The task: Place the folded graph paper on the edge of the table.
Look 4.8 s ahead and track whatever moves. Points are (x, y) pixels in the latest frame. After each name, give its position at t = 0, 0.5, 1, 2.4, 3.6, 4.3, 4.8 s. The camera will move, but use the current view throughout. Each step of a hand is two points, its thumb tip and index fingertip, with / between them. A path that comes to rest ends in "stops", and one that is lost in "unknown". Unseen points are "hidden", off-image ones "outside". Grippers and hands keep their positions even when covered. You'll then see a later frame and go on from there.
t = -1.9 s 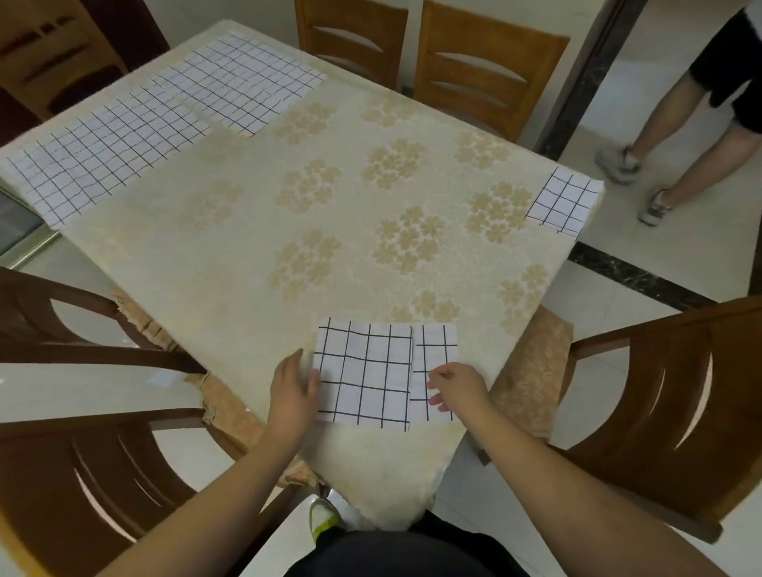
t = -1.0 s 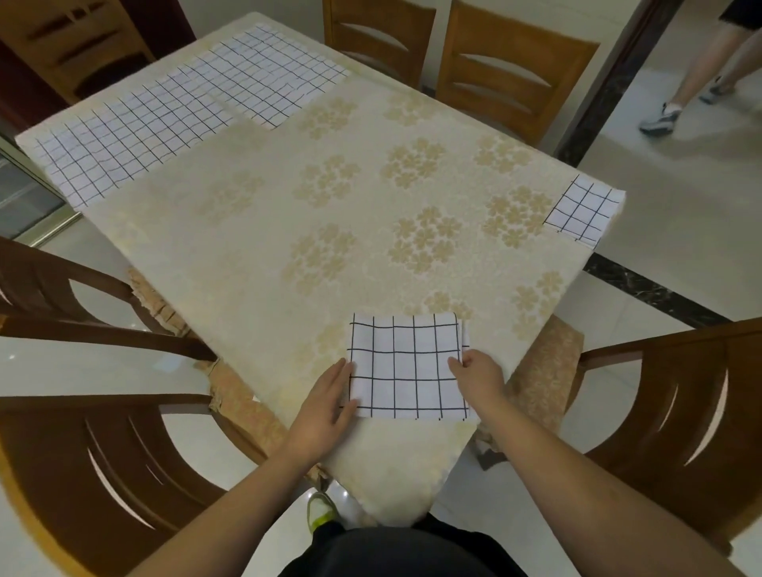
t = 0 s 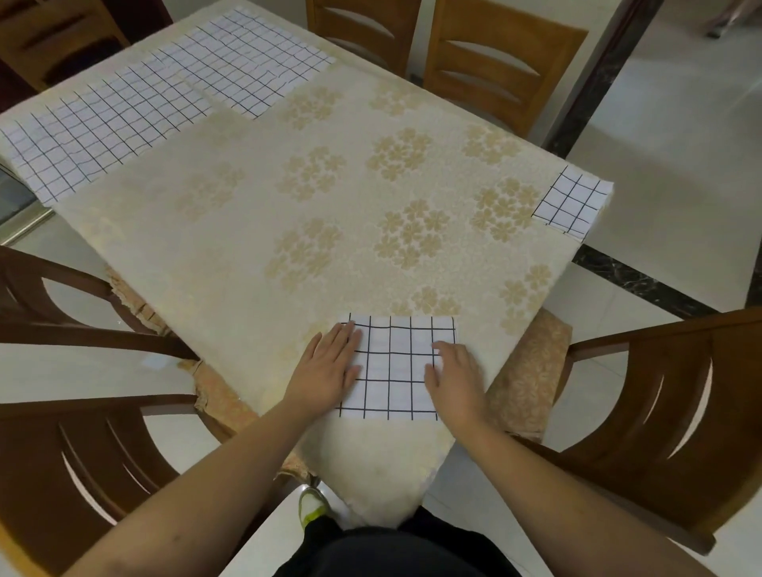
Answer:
white grid-patterned sheet: (396, 366) (393, 366) (394, 366) (380, 377) (365, 358) (363, 367) (361, 367)
left hand: (356, 364)/(353, 334) (356, 357)/(355, 325) (326, 366)/(319, 367) (327, 375)/(327, 382) (318, 369)/(303, 351) (319, 378)/(302, 365) (353, 371)/(353, 344)
right hand: (430, 363)/(433, 344) (420, 388)/(429, 357) (415, 387)/(418, 358) (402, 343)/(403, 343) (406, 369)/(407, 376) (410, 373)/(418, 376) (369, 358)/(371, 335)

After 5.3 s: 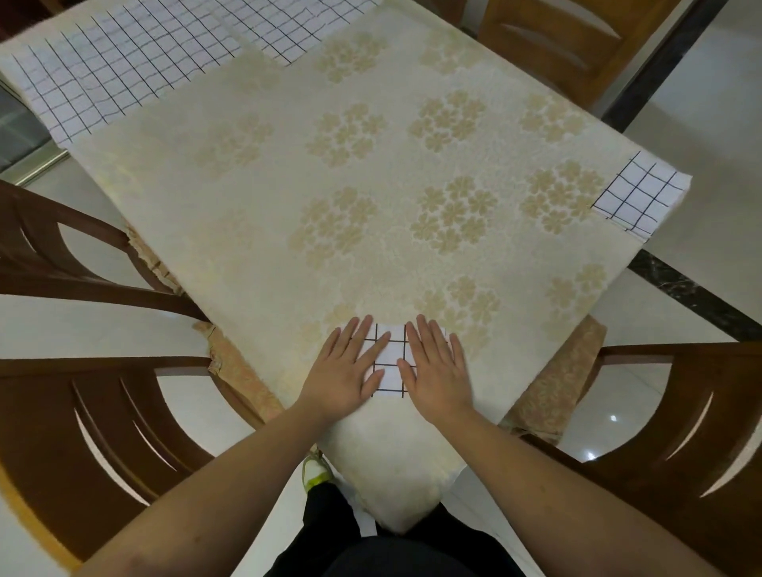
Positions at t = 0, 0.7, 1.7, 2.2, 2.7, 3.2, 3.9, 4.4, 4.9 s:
white grid-patterned sheet: (389, 360) (390, 363) (383, 372) (378, 397) (395, 487) outside outside outside outside
left hand: (379, 367)/(381, 332) (356, 342)/(349, 320) (351, 373)/(336, 379) (349, 400)/(341, 393) (341, 468)/(342, 461) outside outside outside outside
right hand: (405, 360)/(415, 329) (437, 356)/(455, 338) (422, 371)/(436, 355) (428, 400)/(444, 390) (445, 497)/(437, 478) outside outside outside outside

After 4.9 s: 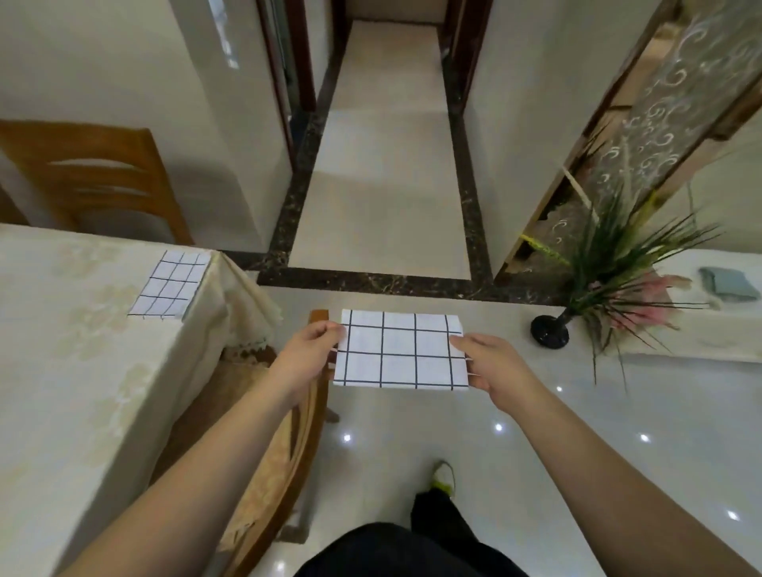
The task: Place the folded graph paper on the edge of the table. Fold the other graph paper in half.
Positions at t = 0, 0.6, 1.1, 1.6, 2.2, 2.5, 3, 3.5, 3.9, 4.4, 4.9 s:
white grid-patterned sheet: (400, 350) (377, 267) (294, 253) (225, 268) (176, 293) (178, 294) (179, 293) (182, 303) (180, 303) (171, 293) (171, 293)
left hand: (343, 324)/(353, 331) (338, 259)/(343, 266) (252, 254)/(260, 260) (187, 280)/(193, 283) (144, 305)/(135, 313) (147, 306)/(127, 316) (173, 288)/(148, 285) (178, 293)/(145, 297) (173, 293)/(131, 307) (153, 300)/(115, 323) (223, 388)/(195, 442)
right hand: (450, 338)/(444, 343) (415, 233)/(411, 239) (316, 213)/(315, 219) (234, 220)/(236, 227) (179, 247)/(178, 248) (180, 253)/(179, 249) (165, 264)/(151, 265) (174, 286)/(154, 282) (173, 278)/(156, 273) (144, 279)/(123, 285) (210, 366)/(189, 382)

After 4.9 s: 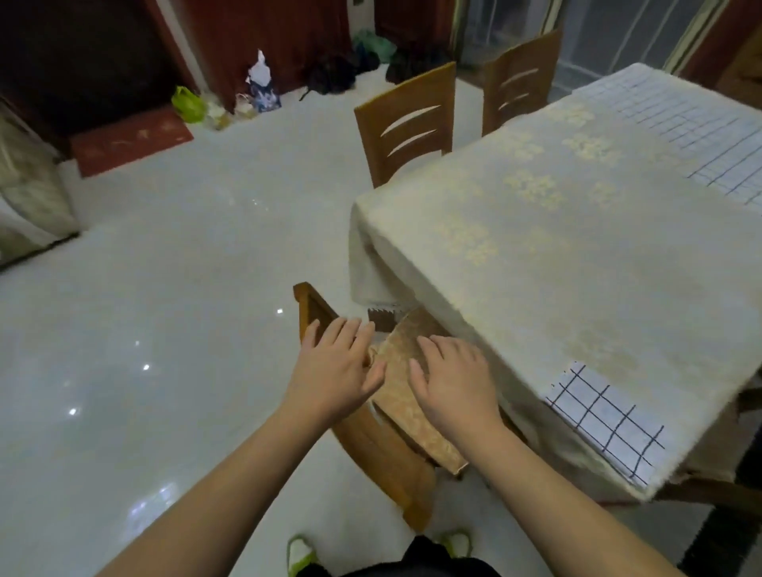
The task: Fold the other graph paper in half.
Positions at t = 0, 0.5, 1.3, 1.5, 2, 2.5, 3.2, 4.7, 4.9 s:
left hand: (386, 358)/(370, 323) (142, 383)/(146, 342) (132, 237)/(136, 220) (145, 208)/(148, 189) (149, 130)/(160, 121) (227, 80)/(240, 81) (308, 41)/(318, 45) outside/(475, 2) outside
right hand: (414, 361)/(424, 347) (167, 363)/(202, 333) (165, 225)/(191, 218) (172, 195)/(196, 188) (169, 124)/(192, 125) (246, 80)/(266, 87) (323, 47)/(338, 56) outside/(487, 9) outside

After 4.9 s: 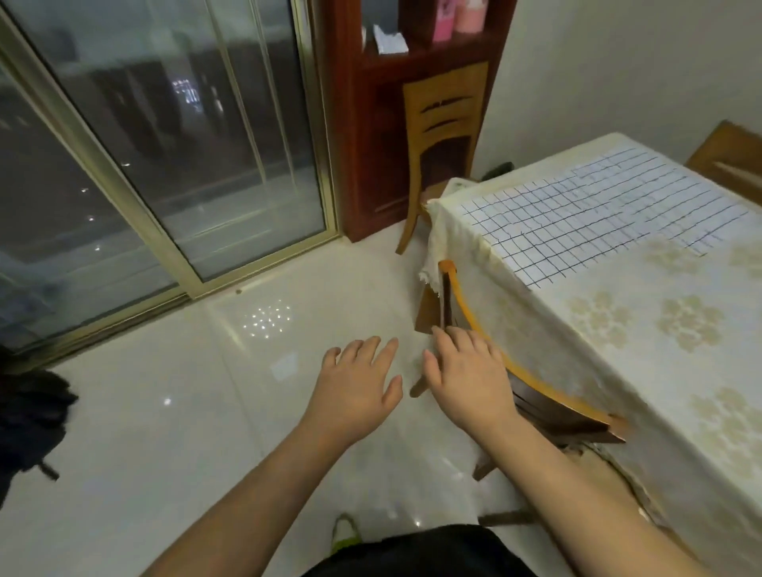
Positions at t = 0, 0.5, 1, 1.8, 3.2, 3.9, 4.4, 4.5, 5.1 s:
white grid-patterned sheet: (551, 228) (551, 228) (551, 228) (551, 228) (544, 221) (548, 210) (590, 175) (605, 160) (547, 219)
left hand: (402, 371)/(397, 332) (444, 267)/(447, 257) (503, 203)/(507, 207) (520, 199)/(535, 199) (564, 216)/(561, 220) (576, 197)/(585, 193) (619, 141)/(624, 144) (625, 121)/(634, 122) (505, 210)/(511, 203)
right hand: (430, 350)/(440, 336) (481, 272)/(494, 271) (530, 217)/(542, 223) (504, 222)/(516, 227) (495, 248)/(505, 242) (513, 245)/(523, 232) (582, 219)/(585, 212) (599, 213)/(603, 203) (562, 286)/(563, 281)

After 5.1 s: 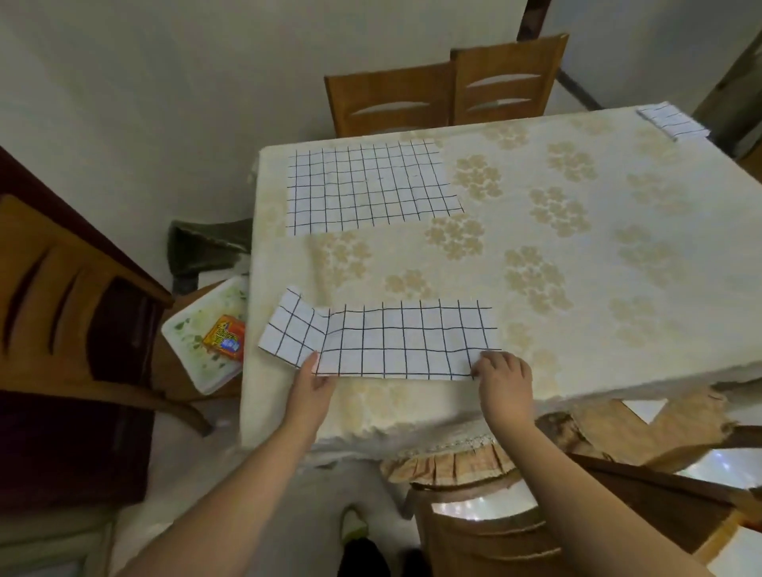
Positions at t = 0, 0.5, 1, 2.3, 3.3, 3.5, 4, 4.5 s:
white grid-patterned sheet: (383, 339) (386, 350) (384, 351) (455, 345) stops
left hand: (333, 377)/(320, 354) (275, 385)/(275, 374) (275, 386)/(267, 377) (425, 375)/(415, 347) (431, 379)/(421, 345) (431, 380)/(423, 347) (433, 383)/(411, 340) (405, 339)/(393, 316)
right hand: (484, 387)/(476, 380) (392, 392)/(397, 357) (400, 383)/(413, 356) (499, 351)/(511, 360) (509, 348)/(510, 346) (507, 353)/(513, 337) (476, 373)/(482, 343) (489, 372)/(503, 351)

